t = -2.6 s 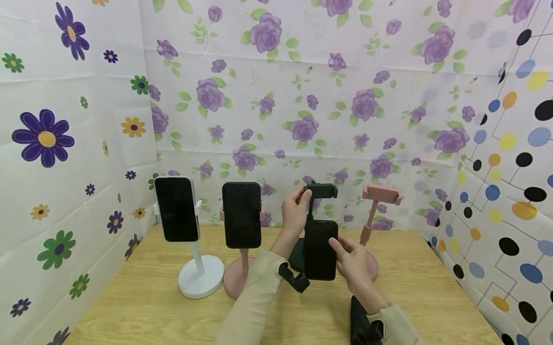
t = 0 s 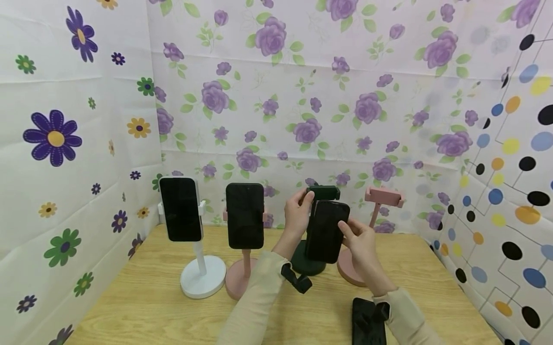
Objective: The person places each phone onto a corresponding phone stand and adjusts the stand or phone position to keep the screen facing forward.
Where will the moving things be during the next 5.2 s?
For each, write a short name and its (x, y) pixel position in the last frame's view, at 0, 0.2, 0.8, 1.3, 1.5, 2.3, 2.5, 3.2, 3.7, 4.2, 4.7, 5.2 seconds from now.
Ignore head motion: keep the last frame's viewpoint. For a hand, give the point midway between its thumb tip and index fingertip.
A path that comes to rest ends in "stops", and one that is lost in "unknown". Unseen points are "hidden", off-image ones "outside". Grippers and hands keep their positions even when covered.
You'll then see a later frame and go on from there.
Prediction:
black smartphone: (327, 232) (328, 228) (329, 216) (328, 204) (329, 200) (328, 196) (328, 196) (326, 194) stops
right hand: (334, 218) (335, 214) (335, 200) (334, 190) (335, 186) (334, 180) (334, 179) (331, 176) (328, 175) (327, 174) (327, 171) (326, 168)

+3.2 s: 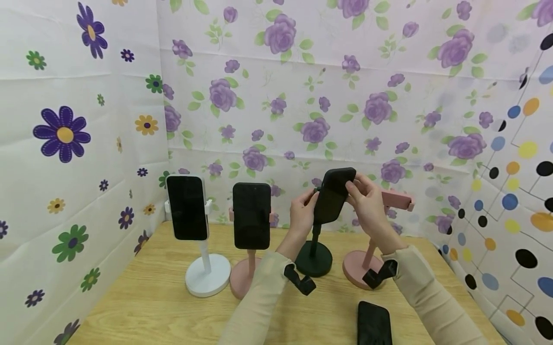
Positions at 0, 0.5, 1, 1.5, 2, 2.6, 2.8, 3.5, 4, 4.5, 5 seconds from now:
right hand: (340, 177) (336, 177) (335, 175) (335, 172) (335, 169) (334, 168) (336, 168) (338, 168) (340, 167) (342, 167) (345, 166)

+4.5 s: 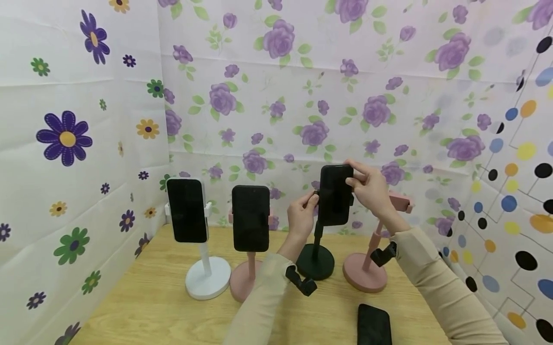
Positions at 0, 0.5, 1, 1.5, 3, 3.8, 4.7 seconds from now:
right hand: (340, 169) (343, 169) (341, 168) (340, 169) (344, 192) (341, 193) (339, 194)

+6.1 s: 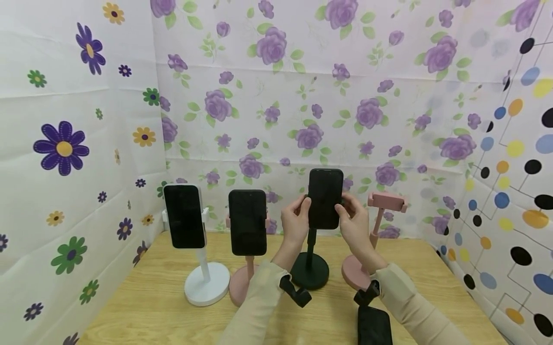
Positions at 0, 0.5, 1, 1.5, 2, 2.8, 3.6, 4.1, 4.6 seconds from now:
black smartphone: (325, 198) (324, 201) (322, 202) (318, 205) (317, 208) (316, 211) (314, 213) stops
dark green phone stand: (310, 247) (310, 250) (308, 252) (306, 253) (305, 256) (303, 259) (301, 262) stops
left hand: (304, 194) (303, 197) (300, 198) (297, 200) (296, 204) (294, 209) (293, 210) (289, 211) (288, 211)
right hand: (331, 199) (331, 201) (329, 202) (326, 205) (325, 208) (324, 211) (323, 212) stops

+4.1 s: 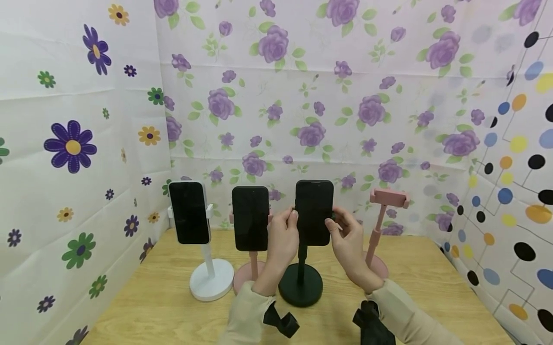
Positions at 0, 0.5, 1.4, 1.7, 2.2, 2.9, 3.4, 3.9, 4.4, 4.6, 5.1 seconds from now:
left hand: (292, 207) (291, 208) (290, 208) (290, 209) (290, 212) (290, 216) (287, 219) (286, 220) (283, 221) (288, 225) (291, 234)
right hand: (323, 211) (322, 212) (322, 212) (322, 212) (327, 213) (332, 225) (333, 233) (336, 237) (342, 246) (344, 252) (344, 261)

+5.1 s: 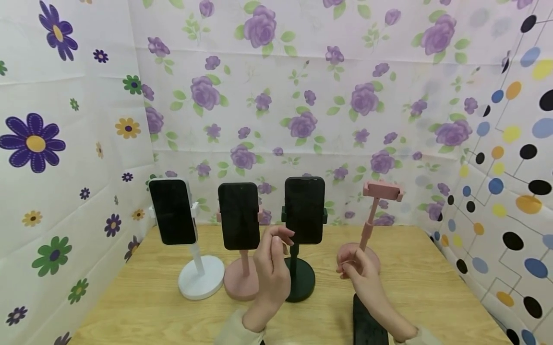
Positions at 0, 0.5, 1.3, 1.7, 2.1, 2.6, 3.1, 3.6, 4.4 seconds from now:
left hand: (282, 233) (291, 243) (331, 263) (343, 268) (346, 260) (350, 255) (356, 240) (359, 234) (359, 210)
right hand: (337, 257) (339, 268) (346, 282) (349, 291) (355, 298) (361, 308) (360, 313) (361, 314) (363, 305)

